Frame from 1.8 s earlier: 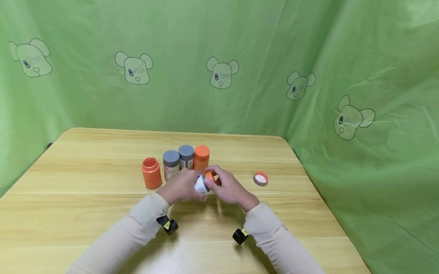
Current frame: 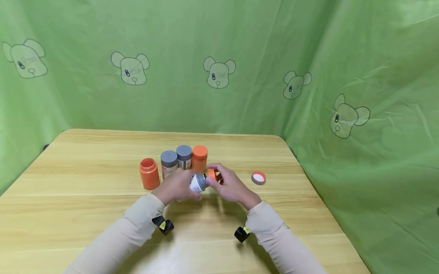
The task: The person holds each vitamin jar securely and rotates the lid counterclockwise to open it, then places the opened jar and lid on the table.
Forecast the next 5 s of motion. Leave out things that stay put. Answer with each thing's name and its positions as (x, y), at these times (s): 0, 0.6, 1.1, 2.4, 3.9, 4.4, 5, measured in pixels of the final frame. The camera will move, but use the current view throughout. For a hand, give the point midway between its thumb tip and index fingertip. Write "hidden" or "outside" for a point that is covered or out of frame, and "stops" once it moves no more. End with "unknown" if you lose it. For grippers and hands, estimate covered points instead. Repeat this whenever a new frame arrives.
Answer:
open orange jar: (150, 174) (150, 174) (150, 174) (150, 174) (132, 158) (128, 154) (128, 159)
gray labeled vitamin jar: (195, 183) (190, 182) (183, 182) (168, 181) (151, 176) (148, 171) (149, 170)
orange lid: (211, 177) (221, 174) (235, 174) (258, 173) (274, 178) stops
left hand: (211, 188) (205, 181) (198, 180) (185, 177) (166, 173) (161, 168) (164, 161)
right hand: (218, 173) (226, 172) (240, 172) (268, 178) (284, 182) (283, 186) (283, 182)

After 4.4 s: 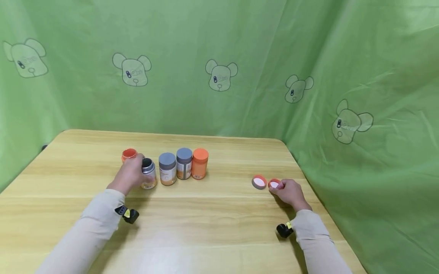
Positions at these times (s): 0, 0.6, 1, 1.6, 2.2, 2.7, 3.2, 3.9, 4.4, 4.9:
gray vitamin jar with red-marked label: (168, 174) (168, 174) (168, 174) (170, 174) (175, 179) (181, 181) (192, 184) (203, 187) (202, 186) (199, 186)
gray lid with orange interior: (167, 160) (167, 160) (167, 160) (172, 160) (175, 165) (181, 167) (193, 174) (212, 179) stops
left hand: (162, 170) (164, 164) (171, 154) (189, 160) (188, 165) (196, 173) (206, 178) (217, 185) stops
right hand: (284, 190) (284, 186) (284, 177) (268, 170) (246, 171) (236, 173) (221, 173) (218, 175) (217, 176) (215, 176)

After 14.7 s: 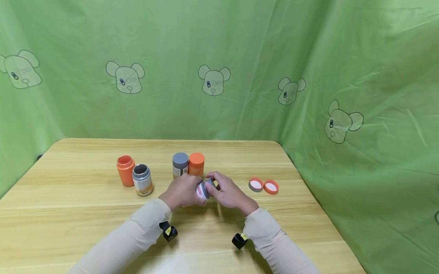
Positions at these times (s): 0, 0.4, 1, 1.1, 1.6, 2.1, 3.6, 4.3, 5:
gray vitamin jar with red-marked label: (200, 191) (200, 191) (200, 192) (200, 192) (201, 193) (200, 193) (200, 192) (189, 189) (175, 184)
gray lid with orange interior: (209, 186) (209, 186) (210, 186) (210, 186) (210, 187) (209, 186) (212, 187) (223, 181) (230, 188)
left hand: (215, 194) (215, 194) (216, 194) (216, 194) (216, 195) (214, 197) (214, 196) (204, 186) (193, 181)
right hand: (216, 179) (216, 182) (216, 180) (216, 181) (216, 181) (215, 184) (217, 184) (228, 180) (242, 190)

